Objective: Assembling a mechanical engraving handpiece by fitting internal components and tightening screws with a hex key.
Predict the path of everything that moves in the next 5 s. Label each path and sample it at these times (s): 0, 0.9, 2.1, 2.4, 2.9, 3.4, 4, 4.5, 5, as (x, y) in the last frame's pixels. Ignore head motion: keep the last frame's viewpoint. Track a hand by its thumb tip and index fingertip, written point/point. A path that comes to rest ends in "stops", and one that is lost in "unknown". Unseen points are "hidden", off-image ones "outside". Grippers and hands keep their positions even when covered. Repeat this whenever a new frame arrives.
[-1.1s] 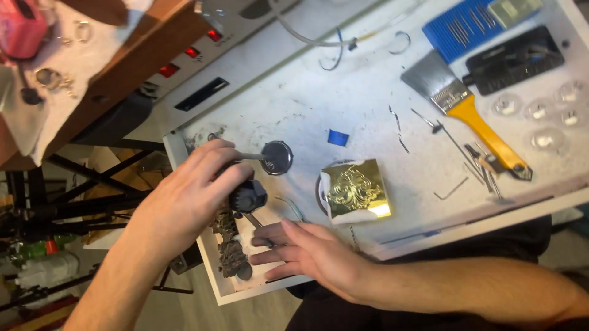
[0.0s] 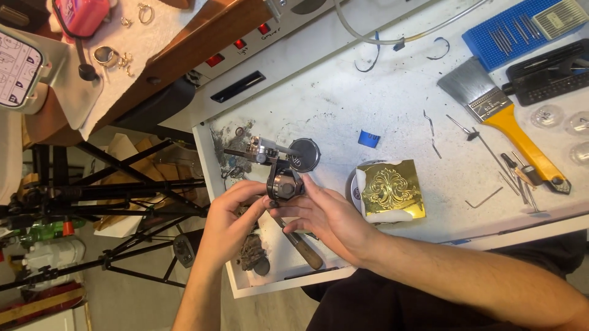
small dark metal collet: hidden (275, 206) (286, 207) (267, 204) (262, 180) (260, 175) (265, 176) hidden hidden
left hand: (267, 198)/(274, 188) (276, 206)/(274, 186) (282, 206)/(277, 197) (257, 204)/(256, 197) (255, 179)/(254, 171) (251, 174)/(251, 165) (262, 178)/(259, 170) (264, 180)/(264, 172) (263, 180)/(264, 173)
right hand: (307, 176)/(274, 188) (310, 181)/(275, 196) (313, 166)/(262, 202) (303, 178)/(267, 189) (307, 180)/(278, 188) stops

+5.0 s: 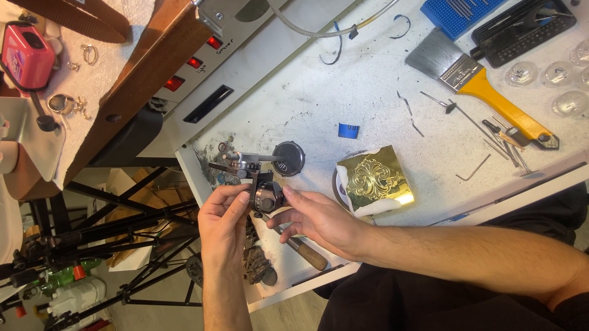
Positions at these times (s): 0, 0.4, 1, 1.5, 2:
small dark metal collet: hidden hidden hidden (250, 196) (238, 202)
left hand: (246, 193)/(246, 185) (248, 195)/(247, 187) (246, 193)/(248, 185) (245, 198)/(246, 190) (229, 205)/(229, 198)
right hand: (287, 185)/(259, 199) (287, 186)/(260, 199) (285, 186)/(260, 198) (278, 176)/(256, 184) (259, 172)/(244, 185)

